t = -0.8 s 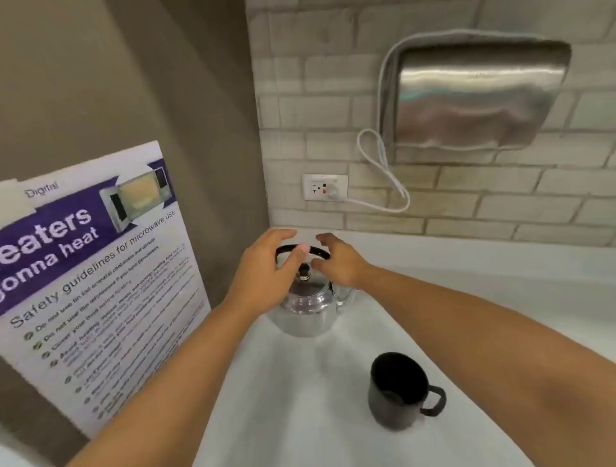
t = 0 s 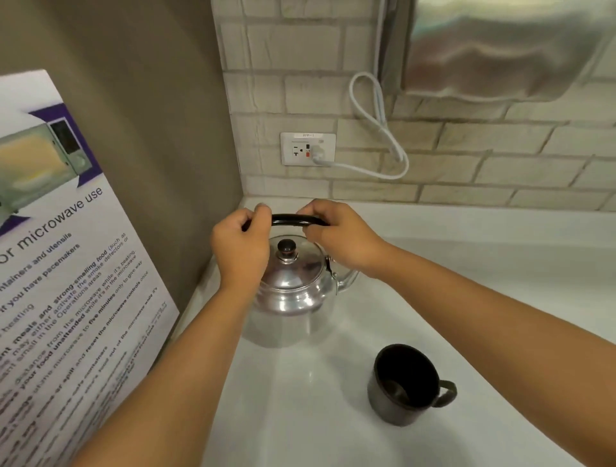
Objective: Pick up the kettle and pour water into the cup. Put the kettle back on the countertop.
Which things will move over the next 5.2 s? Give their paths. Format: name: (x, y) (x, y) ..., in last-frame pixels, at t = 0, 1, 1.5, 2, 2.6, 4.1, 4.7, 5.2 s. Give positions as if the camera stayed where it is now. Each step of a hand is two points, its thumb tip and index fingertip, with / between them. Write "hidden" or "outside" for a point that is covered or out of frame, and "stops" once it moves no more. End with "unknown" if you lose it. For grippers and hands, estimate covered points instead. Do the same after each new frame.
silver kettle with black handle: (290, 288) (314, 421) (329, 391) (330, 384) (332, 377) (295, 320) (291, 283) (292, 283)
left hand: (263, 207)/(261, 238) (295, 280)/(299, 314) (343, 246)/(334, 275) (356, 243)/(344, 274) (373, 238)/(357, 264) (259, 222)/(255, 247) (271, 221)/(265, 239) (266, 230)/(273, 220)
right hand: (306, 229)/(294, 224) (435, 352)/(443, 395) (435, 351)/(444, 394) (434, 351)/(441, 391) (434, 350)/(442, 393) (356, 241)/(356, 250) (308, 233)/(318, 240) (312, 222)/(315, 224)

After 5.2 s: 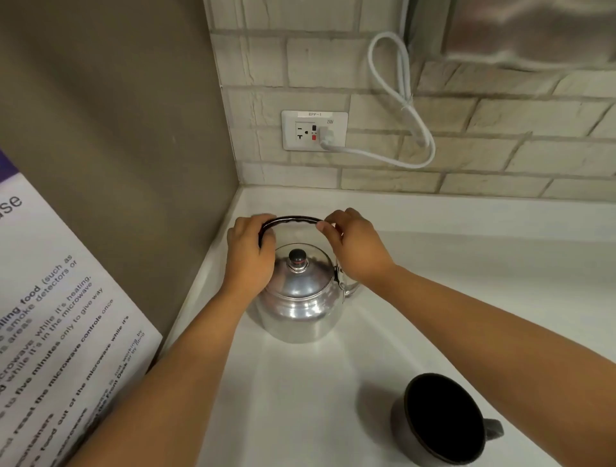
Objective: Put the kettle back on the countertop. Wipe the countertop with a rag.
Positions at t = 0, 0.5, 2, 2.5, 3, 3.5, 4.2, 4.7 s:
gray folded rag: hidden hidden (551, 439) outside outside (337, 448) outside outside
left hand: (267, 230)/(275, 218) (274, 234)/(278, 233) outside/(346, 450) outside/(345, 451) outside/(261, 447) outside/(255, 445) outside outside
right hand: (321, 221)/(324, 222) (320, 232)/(320, 235) (475, 420)/(460, 371) (496, 460)/(485, 404) outside (295, 421)/(304, 371) outside outside

